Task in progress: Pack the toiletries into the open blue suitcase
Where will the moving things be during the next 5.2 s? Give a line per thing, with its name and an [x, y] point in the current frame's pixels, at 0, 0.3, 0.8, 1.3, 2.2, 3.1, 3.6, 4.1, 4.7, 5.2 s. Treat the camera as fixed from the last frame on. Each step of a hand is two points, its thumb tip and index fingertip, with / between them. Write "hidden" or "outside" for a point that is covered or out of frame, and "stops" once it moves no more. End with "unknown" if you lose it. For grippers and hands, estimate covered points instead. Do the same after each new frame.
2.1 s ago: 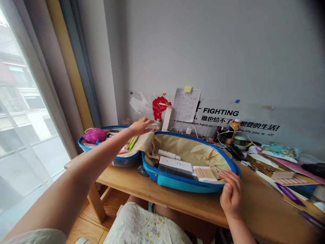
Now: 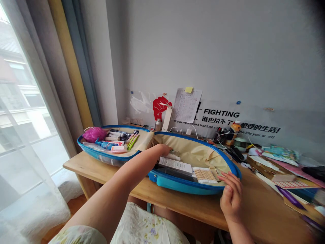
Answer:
left hand: [169, 156]/[174, 150] [171, 145]/[175, 138] [122, 142]/[126, 142] [117, 149]/[119, 147] [168, 146]/[167, 143] [171, 148]/[171, 145] unknown

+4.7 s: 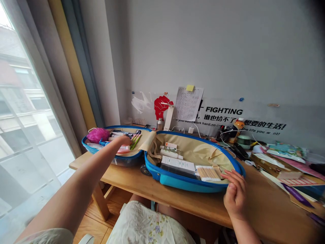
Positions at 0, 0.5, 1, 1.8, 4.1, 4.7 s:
small white tube: hidden hidden [148, 136] hidden [179, 147] [179, 147]

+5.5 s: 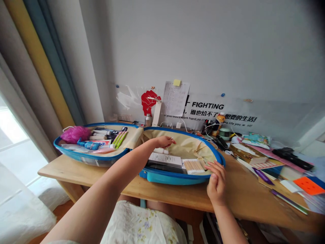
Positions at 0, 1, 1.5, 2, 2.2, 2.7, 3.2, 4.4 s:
left hand: [174, 141]/[176, 145] [173, 151]/[173, 153] [174, 155]/[172, 154] [174, 138]/[174, 144] [173, 140]/[175, 141] [175, 147]/[177, 147] [175, 154]/[177, 155] [174, 143]/[173, 146]

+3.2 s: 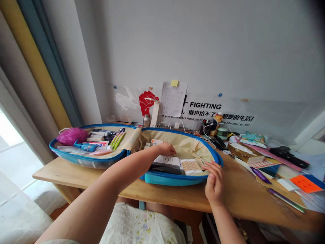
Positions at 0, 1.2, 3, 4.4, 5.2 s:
blue bottle: [85, 146] [85, 146] [86, 147] [95, 140] [105, 133]
left hand: [173, 154]/[175, 155] [172, 144]/[171, 146] [88, 150]/[87, 146] [100, 147]/[101, 142] [107, 138]/[106, 135]

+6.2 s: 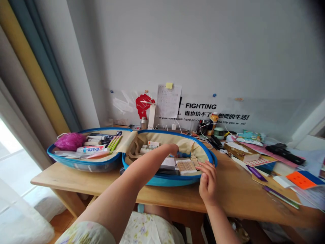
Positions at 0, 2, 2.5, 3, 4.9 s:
red, white and blue toothpaste tube: [92, 149] [92, 149] [89, 149] hidden [180, 150]

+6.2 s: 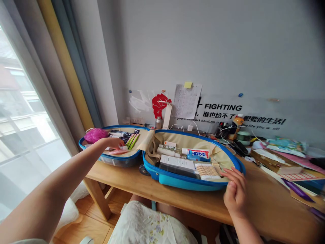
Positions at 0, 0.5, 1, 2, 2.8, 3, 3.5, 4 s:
small white-capped bottle: [123, 146] [136, 127] [172, 153] [172, 154] [172, 154] [172, 154] [172, 154] hidden
green packaged toothbrush: [131, 140] [131, 140] [131, 140] [131, 140] [130, 138] [128, 133] [162, 125] [176, 158]
left hand: [118, 150]/[123, 148] [136, 132]/[136, 130] [164, 154]/[166, 152] [145, 129]/[144, 128] [131, 139]/[128, 138] [130, 135]/[127, 135] [155, 128]/[157, 127] [170, 160]/[172, 156]

